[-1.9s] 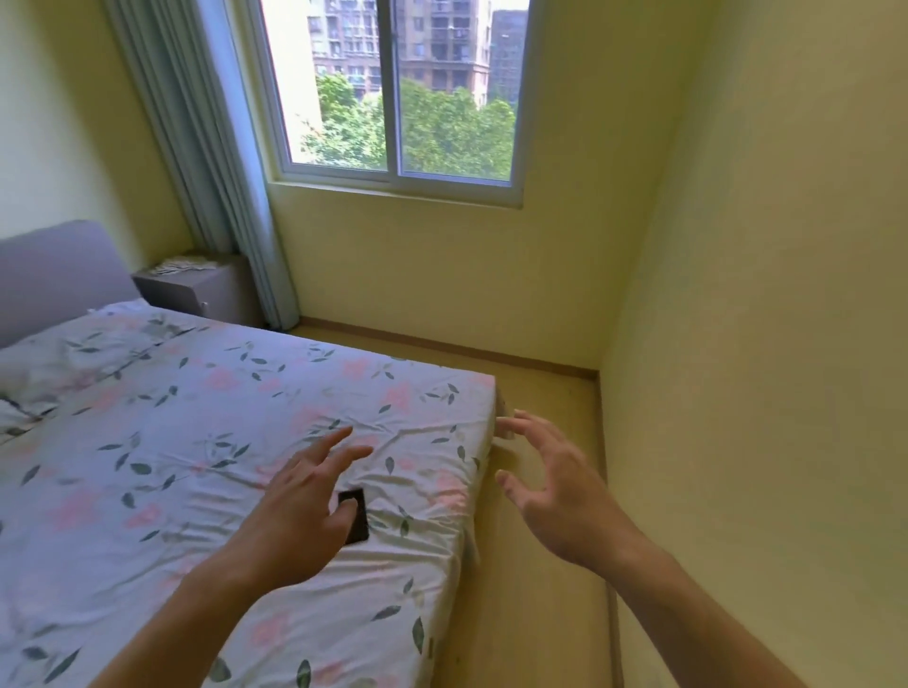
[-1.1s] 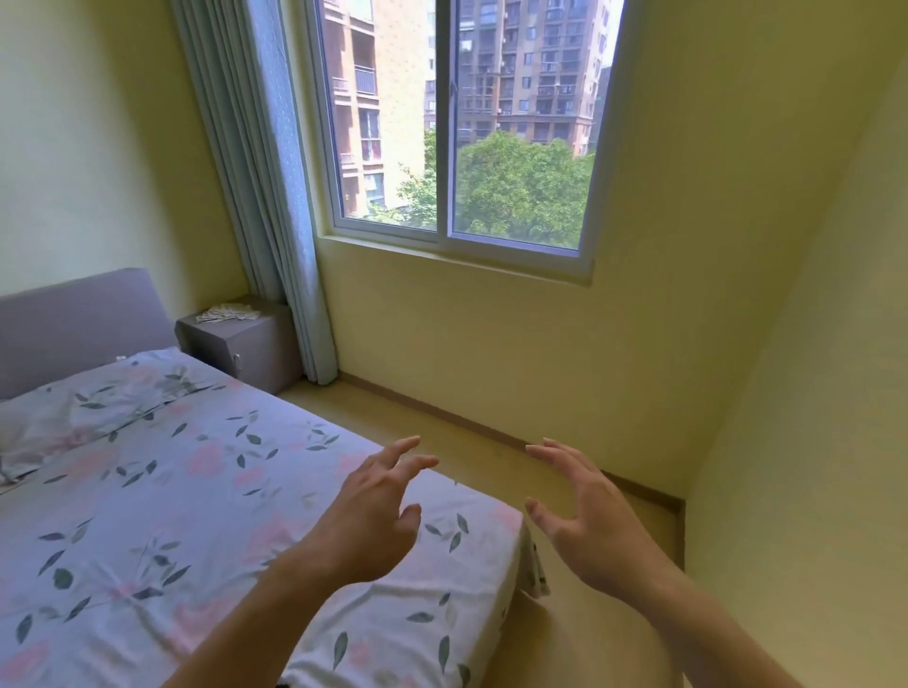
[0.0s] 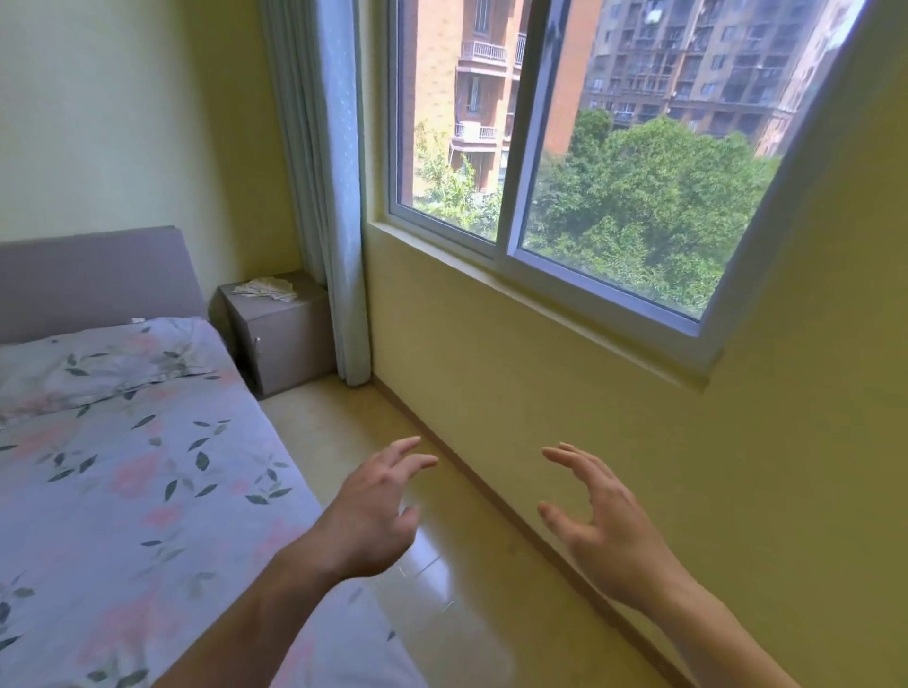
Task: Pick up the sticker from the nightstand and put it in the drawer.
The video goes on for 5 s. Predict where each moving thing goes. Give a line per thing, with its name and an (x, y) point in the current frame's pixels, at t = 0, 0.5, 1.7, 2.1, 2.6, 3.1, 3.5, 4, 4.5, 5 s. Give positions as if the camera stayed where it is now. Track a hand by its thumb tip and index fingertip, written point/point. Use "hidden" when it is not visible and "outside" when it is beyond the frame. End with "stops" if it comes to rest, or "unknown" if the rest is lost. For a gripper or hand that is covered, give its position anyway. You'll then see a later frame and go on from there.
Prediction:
white sticker packet: hidden hidden hidden hidden hidden hidden (278, 284) (278, 284) (276, 277) (291, 264)
left hand: (414, 498)/(435, 450) (475, 390)/(484, 362) (322, 254)/(324, 242) (295, 229)/(296, 219) (253, 234)/(251, 225) (246, 231)/(247, 227) (244, 240)/(245, 238) (253, 270)/(254, 269) (257, 284)/(257, 281) (274, 283)/(271, 274)
right hand: (538, 505)/(540, 448) (573, 367)/(562, 336) (370, 246)/(363, 232) (336, 220)/(330, 211) (295, 220)/(288, 213) (286, 228)/(283, 225) (280, 241)/(281, 242) (280, 275)/(279, 272) (280, 284)/(280, 281) (301, 275)/(302, 277)

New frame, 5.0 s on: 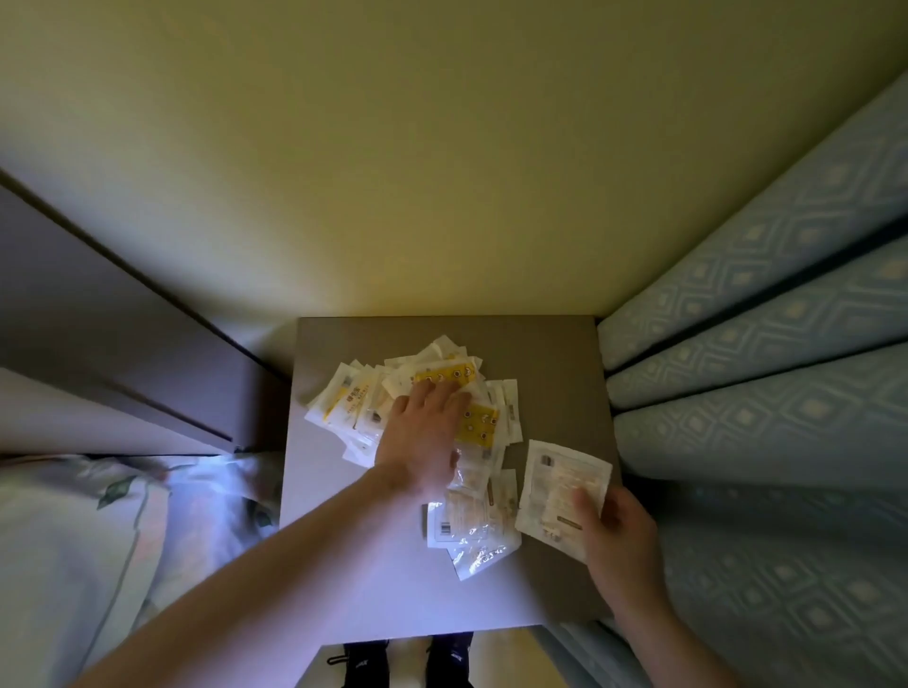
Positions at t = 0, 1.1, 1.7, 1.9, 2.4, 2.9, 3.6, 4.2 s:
white sticker packet: (562, 496) (551, 549) (567, 547) (567, 547) (567, 547) (567, 547) (528, 569) (443, 568)
white sticker packet: (465, 519) (465, 519) (465, 519) (479, 515) (486, 498) (577, 558) (568, 548) (501, 542)
yellow sticker packet: (475, 437) (365, 557) (354, 607) (354, 607) (354, 607) (354, 607) (342, 626) (334, 611)
clear-backed sticker packet: hidden (445, 452) (445, 470) (431, 487) (422, 532) (354, 534) (348, 564) (328, 559)
left hand: (460, 449)/(469, 386) (373, 533)/(353, 482) (411, 471)/(415, 450) (407, 492)/(399, 460) (391, 506)/(398, 512) (316, 534)/(314, 543) (354, 594)/(312, 574) (323, 582)/(316, 585)
right hand: (578, 491)/(576, 493) (572, 528)/(562, 535) (509, 549)/(540, 520) (479, 528)/(515, 512) (516, 508)/(516, 516) (608, 525)/(603, 528) (547, 545)/(569, 546) (496, 551)/(495, 531)

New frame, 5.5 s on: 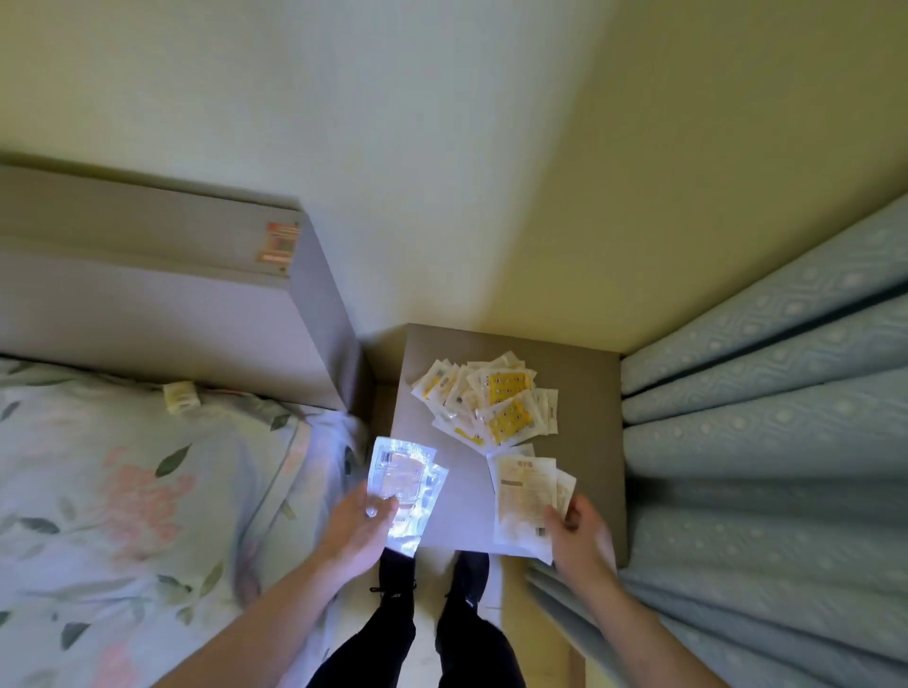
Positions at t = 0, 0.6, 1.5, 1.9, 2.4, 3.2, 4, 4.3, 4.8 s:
white sticker packet: (562, 496) outside hidden hidden hidden hidden hidden hidden hidden
white sticker packet: (525, 504) (509, 619) hidden hidden hidden hidden hidden hidden hidden
yellow sticker packet: (420, 511) outside hidden hidden hidden hidden hidden hidden hidden
clear-backed sticker packet: (399, 479) outside hidden hidden hidden hidden hidden hidden hidden
left hand: (394, 496)/(387, 501) outside unknown
right hand: (549, 512)/(548, 502) (547, 634)/(552, 621) unknown

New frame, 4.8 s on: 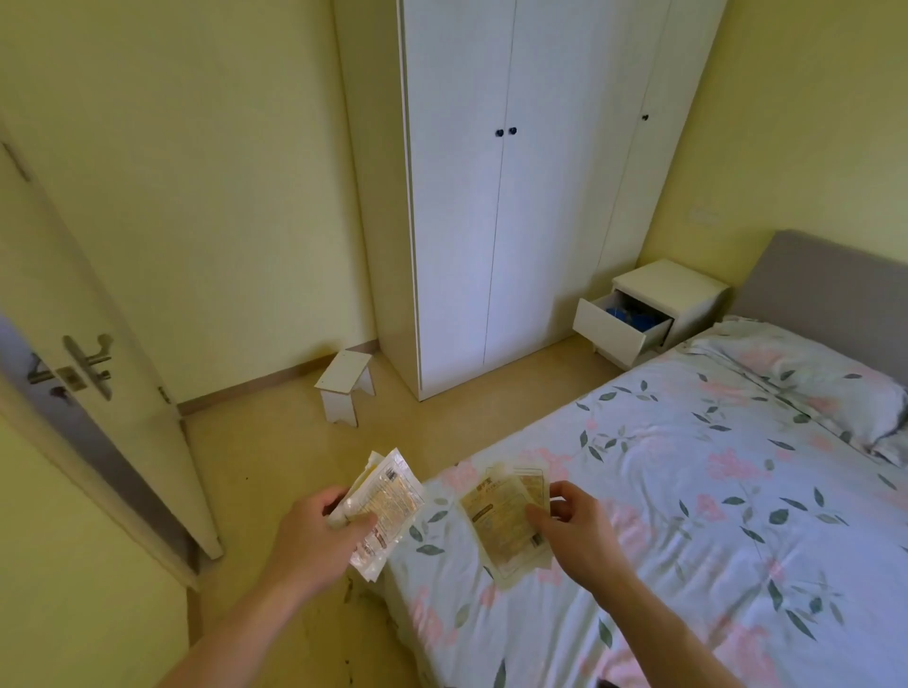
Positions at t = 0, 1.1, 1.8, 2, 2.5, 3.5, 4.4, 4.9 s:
white sticker packet: (528, 491) (415, 287) (452, 268) (482, 268) (558, 246) (658, 260) (653, 304) (636, 324)
white sticker packet: (504, 528) (388, 289) (424, 255) (455, 251) (534, 231) (639, 242) (644, 283) (631, 304)
yellow sticker packet: (363, 485) (332, 257) (404, 234) (436, 236) (500, 223) (590, 230) (608, 272) (606, 299)
clear-backed sticker packet: (383, 506) (343, 272) (411, 244) (443, 247) (509, 233) (599, 236) (615, 280) (613, 306)
left hand: (378, 513)/(376, 497) (333, 275)/(334, 274) (401, 240)/(407, 245) (432, 241)/(438, 249) (499, 229)/(503, 234) (593, 234)/(594, 235) (610, 279)/(608, 277) (610, 303)/(606, 304)
right hand: (530, 505)/(530, 501) (411, 291)/(411, 290) (445, 271)/(444, 271) (476, 271)/(474, 270) (551, 249)/(551, 248) (647, 262)/(649, 265) (645, 303)/(647, 307) (630, 322)/(633, 327)

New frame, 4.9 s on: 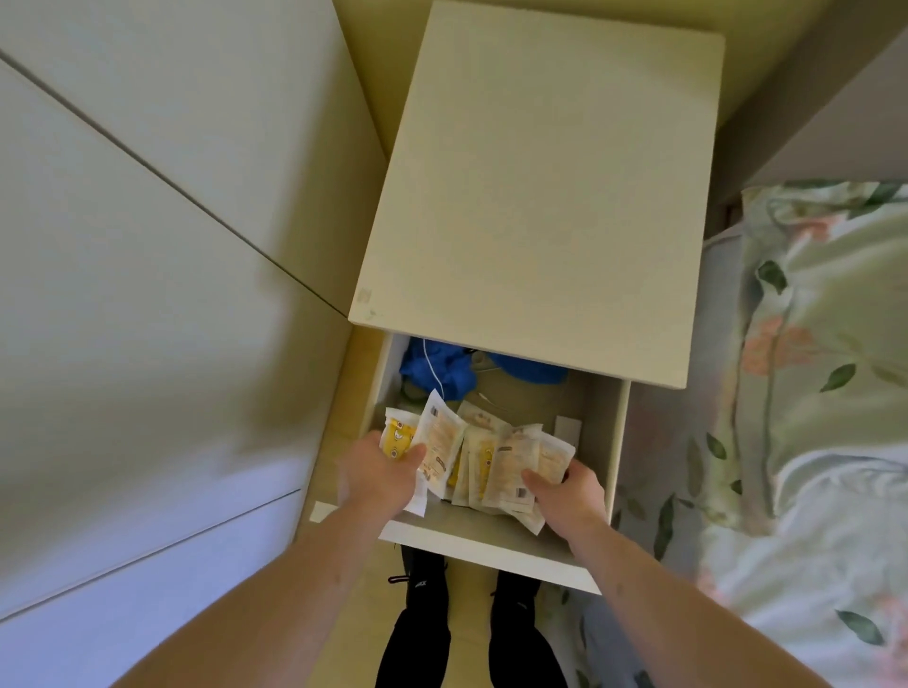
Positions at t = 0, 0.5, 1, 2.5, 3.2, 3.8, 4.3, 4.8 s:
white sticker packet: (549, 465) (554, 493) (503, 474) (504, 473) (509, 479) (509, 479) hidden hidden
white sticker packet: (512, 472) (517, 433) (517, 433) (517, 433) (517, 433) hidden hidden hidden
yellow sticker packet: (400, 447) (388, 450) (380, 456) (427, 450) (409, 447) (409, 447) hidden hidden
clear-backed sticker packet: (437, 443) (427, 442) (421, 454) hidden hidden hidden hidden hidden
left hand: (422, 441)/(410, 442) (412, 444)/(395, 458) (408, 457)/(373, 474) (409, 459)/(401, 433) (437, 499)/(439, 450) outside unknown
right hand: (528, 470)/(539, 461) (553, 487)/(567, 483) (517, 502)/(544, 454) (528, 516)/(508, 486) (549, 532)/(529, 491) outside unknown

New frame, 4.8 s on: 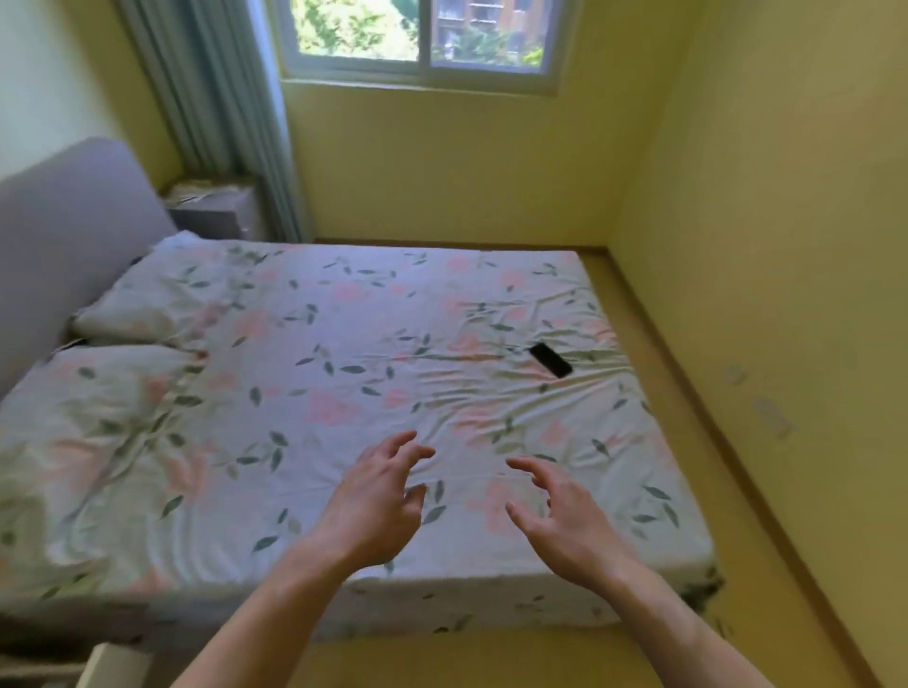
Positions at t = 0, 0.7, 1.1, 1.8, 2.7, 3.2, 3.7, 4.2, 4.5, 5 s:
left hand: (426, 479)/(436, 440) (745, 341)/(747, 319) (854, 299)/(856, 278) (817, 256)/(800, 236) (706, 128)/(698, 115) (650, 114)/(640, 104) (595, 94)/(586, 86) (559, 77)/(550, 71) (532, 78)/(522, 73) (455, 77)/(445, 72)
right hand: (507, 499)/(504, 455) (864, 348)/(856, 316) outside (887, 223)/(868, 202) (735, 127)/(726, 112) (673, 96)/(662, 85) (618, 82)/(609, 73) (570, 66)/(561, 58) (536, 61)/(526, 53) (462, 62)/(451, 56)

